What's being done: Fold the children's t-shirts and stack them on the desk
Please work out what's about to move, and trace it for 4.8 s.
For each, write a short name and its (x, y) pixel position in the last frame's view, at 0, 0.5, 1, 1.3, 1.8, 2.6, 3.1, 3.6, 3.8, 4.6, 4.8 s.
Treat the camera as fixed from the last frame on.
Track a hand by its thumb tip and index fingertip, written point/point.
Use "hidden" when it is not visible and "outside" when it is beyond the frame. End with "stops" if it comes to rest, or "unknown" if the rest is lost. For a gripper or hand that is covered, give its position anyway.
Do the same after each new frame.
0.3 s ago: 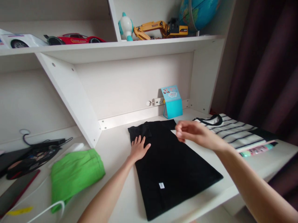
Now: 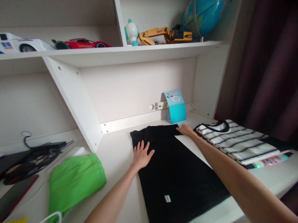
black t-shirt with white lettering: (171, 168) (172, 168) (163, 175) (165, 174) (165, 174) (162, 169) (160, 170) (162, 169) (163, 170) (165, 167) (163, 164)
right hand: (176, 127)/(178, 127) (170, 123)/(172, 124) (140, 137)/(141, 134) (162, 153)/(164, 151) (194, 202)/(192, 200) (150, 129)/(151, 127) (141, 137)/(139, 133) (152, 130)/(153, 128) (154, 128)/(155, 126) (154, 126)/(155, 124) (149, 126)/(149, 124)

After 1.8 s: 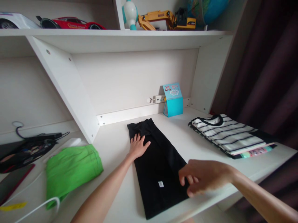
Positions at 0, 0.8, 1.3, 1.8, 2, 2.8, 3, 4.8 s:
black t-shirt with white lettering: (159, 164) (157, 160) (155, 160) (157, 159) (158, 160) (160, 158) (159, 156) (169, 178)
left hand: (149, 142)/(145, 135) (150, 142)/(145, 136) (150, 142)/(146, 136) (149, 143)/(144, 133) (150, 142)/(144, 134) (150, 142)/(144, 134) (150, 142)/(143, 133) (150, 212)/(155, 188)
right hand: (185, 188)/(183, 186) (147, 122)/(148, 120) (137, 130)/(136, 126) (149, 123)/(150, 122) (151, 121)/(152, 119) (151, 119)/(152, 118) (146, 120)/(146, 118) (218, 183)/(205, 179)

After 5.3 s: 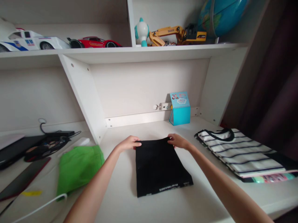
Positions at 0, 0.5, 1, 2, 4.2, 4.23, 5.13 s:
black t-shirt with white lettering: (160, 166) (160, 165) (160, 132) (241, 154) stops
green t-shirt with beer mug print: (79, 166) (79, 166) (79, 166) (79, 166) (79, 166) (79, 167) (183, 167)
left hand: (142, 145)/(142, 145) (141, 147)/(140, 145) (140, 129)/(140, 126) (156, 158)/(149, 147) (104, 157)/(99, 154) (102, 159)/(96, 157) (188, 170)/(195, 153)
right hand: (169, 142)/(169, 142) (168, 144)/(170, 144) (175, 146)/(175, 145) (170, 161)/(172, 148) (212, 135)/(214, 130) (212, 135)/(214, 130) (206, 172)/(216, 181)

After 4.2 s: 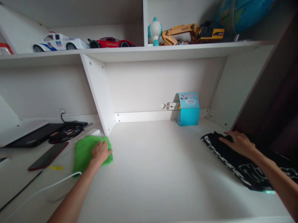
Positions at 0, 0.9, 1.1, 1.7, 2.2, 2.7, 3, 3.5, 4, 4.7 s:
green t-shirt with beer mug print: (91, 152) (182, 159) (197, 164) (169, 107) (159, 168) stops
left hand: (110, 149)/(105, 146) (186, 161)/(194, 148) (196, 170)/(195, 160) (126, 94)/(130, 88) (142, 175)/(145, 173) (149, 164)/(147, 147) (150, 146)/(146, 140) (139, 139)/(136, 133) (136, 139)/(132, 133) (128, 137)/(125, 133)
right hand: (220, 138)/(223, 134) (202, 164)/(211, 174) (252, 155)/(236, 152) (214, 97)/(221, 92) (196, 184)/(198, 182) (216, 176)/(213, 178) (175, 137)/(174, 134) (168, 141)/(172, 135) (179, 137)/(183, 134) (180, 138)/(185, 133)

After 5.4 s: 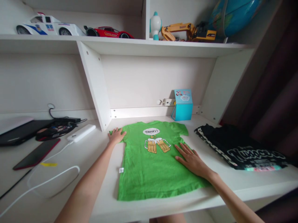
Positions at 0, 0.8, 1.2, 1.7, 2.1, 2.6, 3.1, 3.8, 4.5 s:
green t-shirt with beer mug print: (155, 159) (160, 158) (168, 157) (169, 156) (167, 154) (167, 154) (166, 154) (168, 156) (166, 152)
left hand: (126, 132)/(123, 128) (114, 133)/(112, 133) (129, 115)/(130, 115) (151, 116)/(149, 114) (148, 126)/(147, 121) (147, 132)/(140, 127) (142, 132)/(141, 125) (145, 132)/(139, 128) (142, 131)/(140, 129)
right hand: (177, 157)/(176, 146) (117, 206)/(121, 203) (157, 182)/(161, 186) (172, 185)/(167, 182) (162, 191)/(158, 169) (158, 128)/(159, 127) (157, 125)/(159, 124) (178, 122)/(180, 122) (171, 149)/(168, 145)

